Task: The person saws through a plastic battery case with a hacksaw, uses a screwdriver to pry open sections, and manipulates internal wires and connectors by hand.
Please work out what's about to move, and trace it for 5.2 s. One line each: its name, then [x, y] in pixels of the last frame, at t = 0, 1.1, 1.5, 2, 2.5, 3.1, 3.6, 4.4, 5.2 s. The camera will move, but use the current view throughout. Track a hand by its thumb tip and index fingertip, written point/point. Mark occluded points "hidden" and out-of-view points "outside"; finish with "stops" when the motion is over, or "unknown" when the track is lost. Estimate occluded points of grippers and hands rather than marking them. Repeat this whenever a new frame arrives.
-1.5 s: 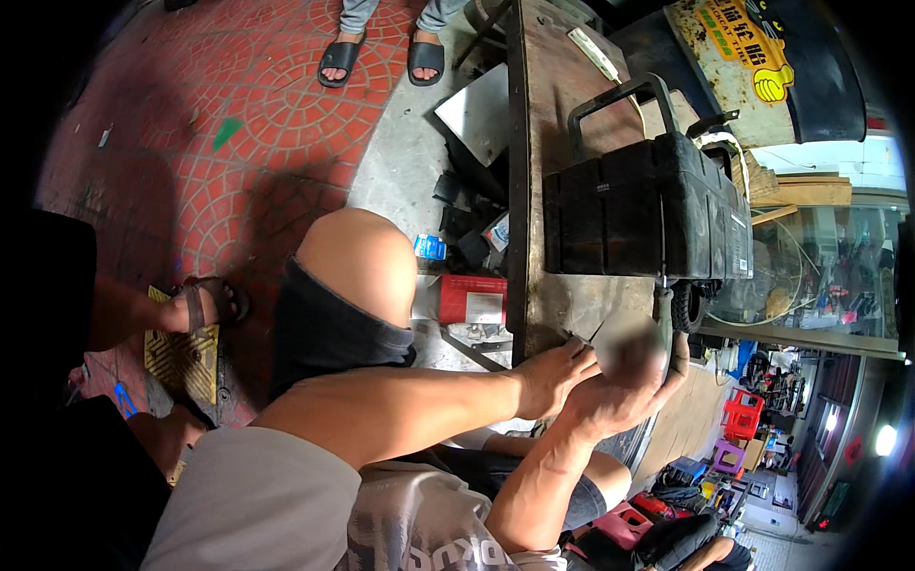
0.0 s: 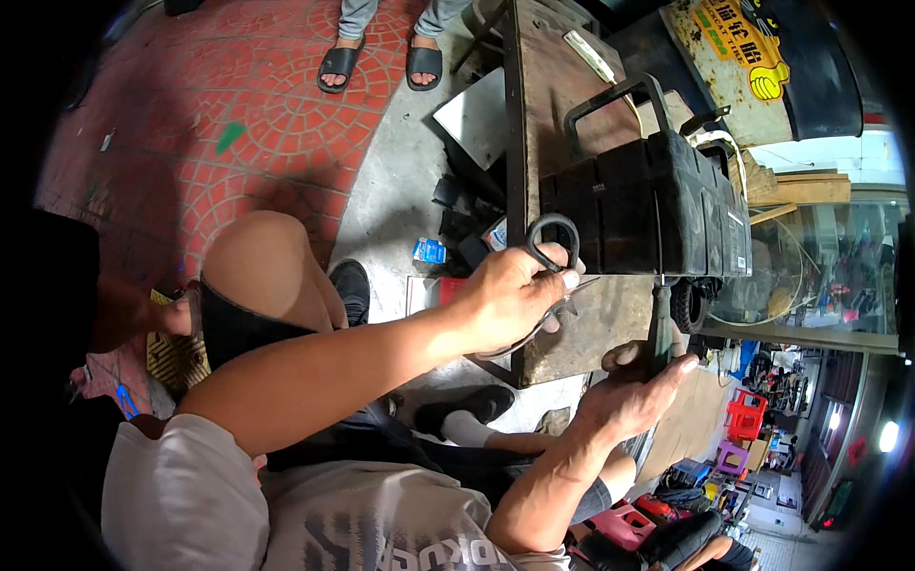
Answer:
large black-handled scissors: [559, 274] [585, 150] [599, 167] [615, 201] [595, 182] [601, 191] [623, 230] [615, 215] [611, 179]
left hand: [574, 279]/[573, 283] [613, 179]/[612, 171] [629, 186]/[626, 176] [634, 191]/[634, 180] [638, 191]/[629, 190] [641, 192]/[635, 188] [631, 206]/[634, 192] [636, 194]/[629, 191] [641, 192]/[631, 188]
right hand: [689, 358]/[670, 323] [674, 365]/[681, 338] [682, 369]/[669, 328] [668, 369]/[664, 331] [670, 370]/[662, 333] [691, 366]/[668, 332] [690, 372]/[680, 336] [682, 365]/[675, 329] [673, 359]/[674, 333]

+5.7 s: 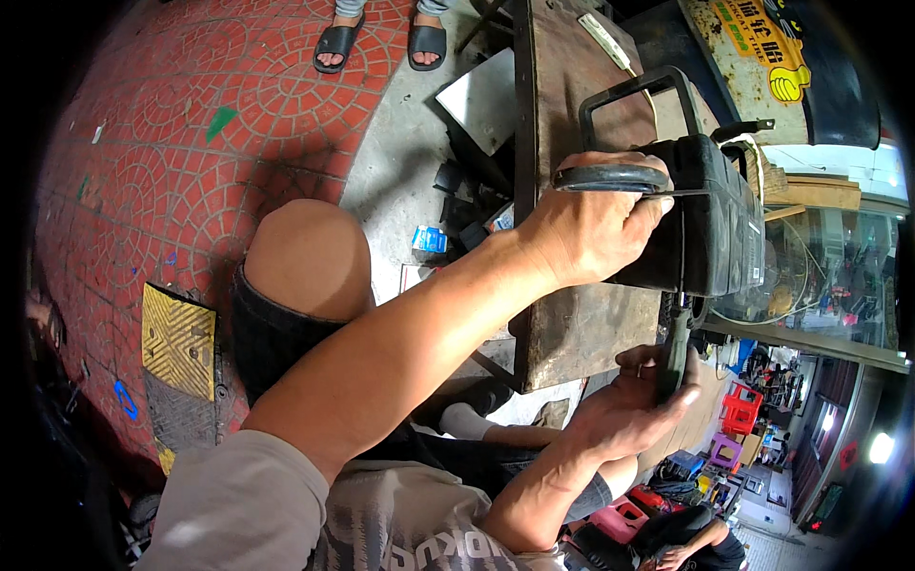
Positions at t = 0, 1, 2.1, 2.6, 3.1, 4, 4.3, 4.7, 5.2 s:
large black-handled scissors: [636, 183] [636, 185] [611, 282] [597, 353] [577, 284] [630, 274] [520, 230] [524, 207] [530, 185]
green-handled screwdriver: [682, 300] [680, 302] [661, 368] [638, 409] [609, 375] [640, 348] [655, 334] [618, 340] [610, 320]
left hand: [668, 200]/[654, 195] [669, 205]/[659, 195] [651, 279]/[666, 262] [625, 349]/[651, 329] [608, 305]/[598, 295] [651, 289]/[637, 274] [568, 243]/[561, 246] [559, 213]/[565, 230] [572, 190]/[570, 204]
right hand: [699, 388]/[690, 342] [695, 391]/[689, 351] [674, 432]/[663, 406] [651, 464]/[631, 440] [615, 414]/[606, 403] [695, 435]/[681, 408] [662, 401]/[663, 361] [634, 402]/[630, 366] [625, 385]/[600, 371]

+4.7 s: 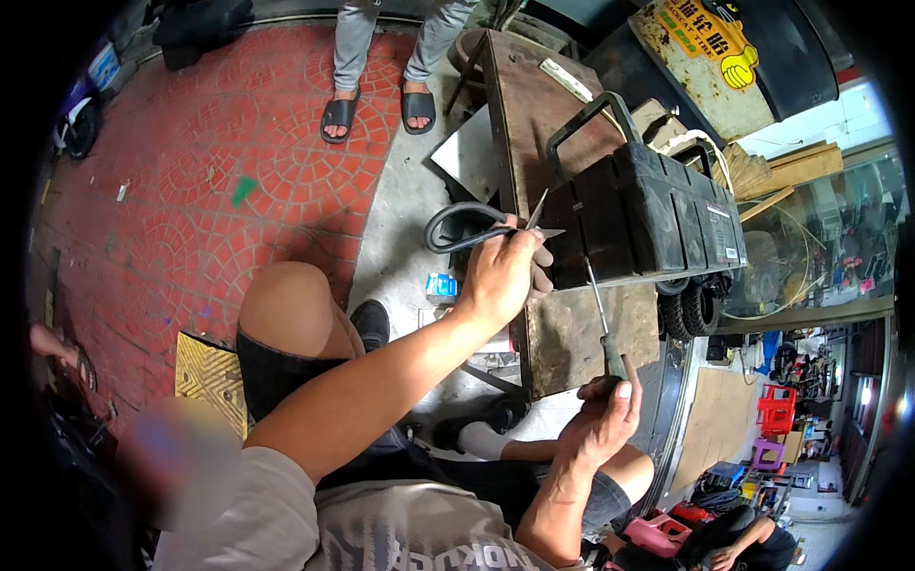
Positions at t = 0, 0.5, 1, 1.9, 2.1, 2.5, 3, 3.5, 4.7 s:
large black-handled scissors: [503, 233] [507, 215] [499, 217] [543, 167] [554, 170] [534, 178] [508, 206] [525, 208] [528, 213]
green-handled screwdriver: [606, 334] [597, 318] [597, 288] [594, 288] [595, 288] [588, 291] [596, 291] [600, 291] [604, 294]
left hand: [531, 232]/[541, 247] [539, 212]/[544, 226] [529, 218]/[537, 227] [562, 157]/[572, 169] [564, 158]/[579, 172] [543, 163]/[562, 172] [543, 208]/[546, 225] [556, 216]/[546, 214] [557, 216]/[547, 213]
right hand: [629, 385]/[625, 358] [620, 372]/[596, 365] [626, 341]/[602, 330] [594, 329]/[579, 328] [597, 320]/[578, 318] [627, 342]/[604, 318] [631, 345]/[609, 321] [633, 344]/[609, 320] [636, 349]/[615, 324]

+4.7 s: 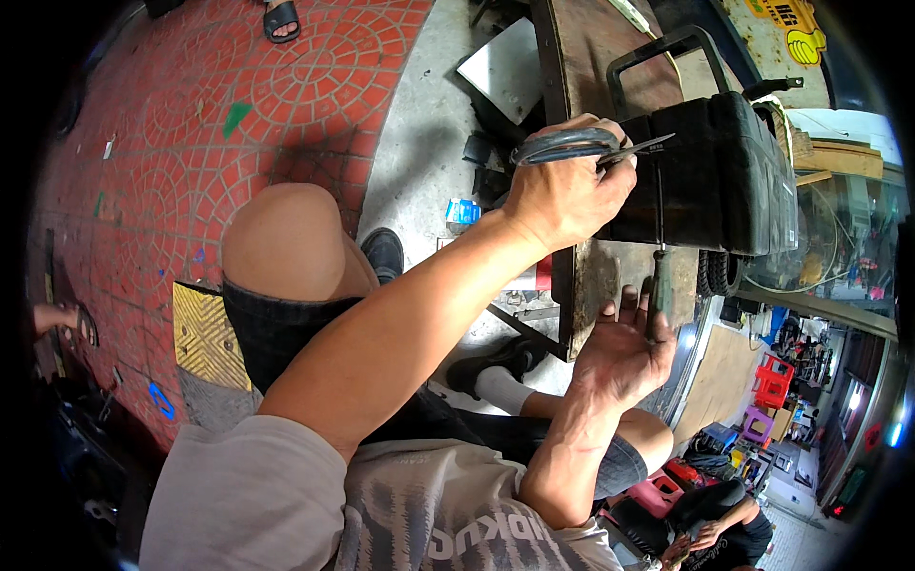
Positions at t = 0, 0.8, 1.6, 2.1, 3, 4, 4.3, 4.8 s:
large black-handled scissors: [593, 147] [610, 153] [615, 159] stops
left hand: [630, 158]/[616, 151] [636, 161]/[622, 158] [641, 166]/[628, 162] [636, 165]/[627, 162] [637, 164]/[628, 161] [640, 163]/[628, 162] [642, 164]/[631, 162] [644, 172]/[631, 165]
right hand: [687, 322]/[668, 289] [689, 326]/[671, 287] [681, 323]/[660, 293] [691, 326]/[669, 293] [687, 327]/[675, 292] [679, 314]/[667, 299] [681, 287]/[660, 284] [684, 275]/[657, 272]

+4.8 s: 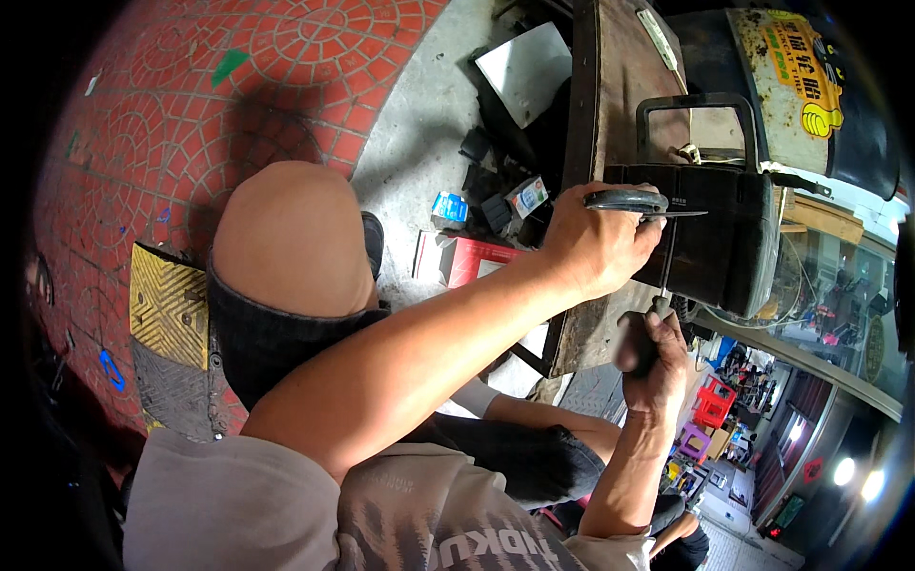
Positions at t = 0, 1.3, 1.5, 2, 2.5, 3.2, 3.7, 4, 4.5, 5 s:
large black-handled scissors: [646, 206] [629, 193] [607, 181] [608, 183] [616, 195] [611, 190] [611, 184] [613, 184] [602, 179] [578, 184]
green-handled screwdriver: [663, 295] [662, 298] [660, 299] [662, 301] [660, 299] [660, 296] [661, 298] [663, 301] [646, 319] [606, 305]
left hand: [665, 223]/[653, 213] [641, 211]/[628, 206] [625, 199]/[612, 201] [625, 202]/[610, 198] [635, 218]/[620, 213] [633, 213]/[619, 205] [634, 209]/[621, 198] [633, 208]/[620, 199] [626, 200]/[611, 197] [612, 219]/[591, 221]
right hand: [671, 315]/[646, 307] [667, 311]/[645, 309] [659, 312]/[644, 308] [660, 316]/[647, 311] [674, 349]/[663, 325] [666, 355]/[650, 328] [664, 363]/[654, 334] [662, 366]/[652, 334] [643, 375]/[642, 345] [603, 351]/[613, 337]

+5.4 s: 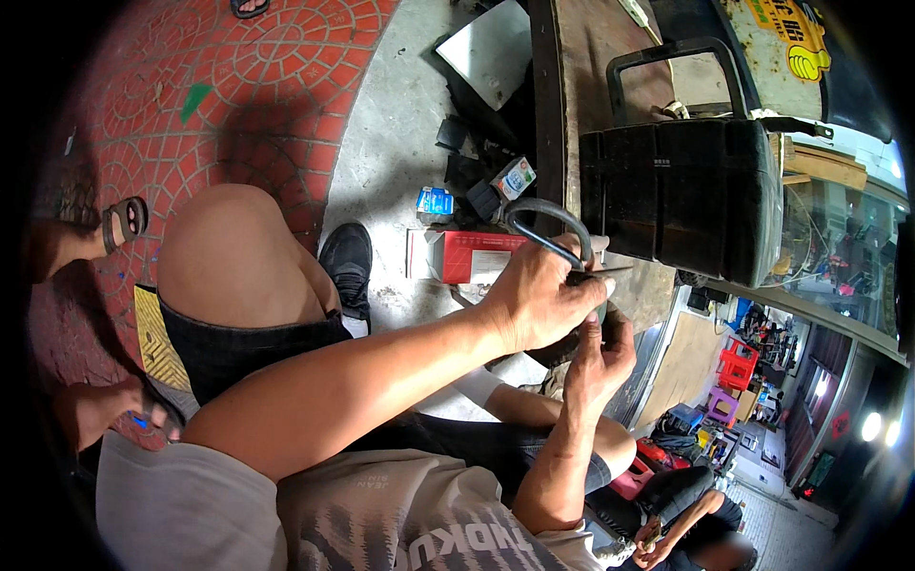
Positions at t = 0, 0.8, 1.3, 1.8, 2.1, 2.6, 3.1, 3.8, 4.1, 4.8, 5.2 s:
large black-handled scissors: [572, 261] [581, 263] [580, 273] [565, 123] [601, 123] [611, 126] [597, 123] [570, 133] [549, 208] [557, 233] [566, 247]
green-handled screwdriver: [599, 307] [605, 305] [605, 318] [592, 251] [595, 254] [592, 255] [593, 255] [598, 259] [595, 264] [579, 282] [574, 281]
left hand: [604, 284]/[580, 279] [615, 288]/[592, 293] [611, 298]/[601, 256] [603, 151]/[603, 148] [636, 142]/[627, 157] [632, 141]/[611, 155] [620, 143]/[595, 156] [600, 152]/[585, 161] [580, 229]/[561, 237] [590, 262]/[580, 266] [596, 290]/[587, 278]
right hand: [592, 311]/[599, 304] [595, 311]/[594, 323] [586, 306]/[601, 307] [583, 302]/[577, 304] [595, 306]/[578, 306] [581, 303]/[593, 298] [581, 299]/[603, 304] [581, 296]/[605, 292] [584, 301]/[598, 300] [600, 310]/[574, 306] [598, 304]/[578, 288]

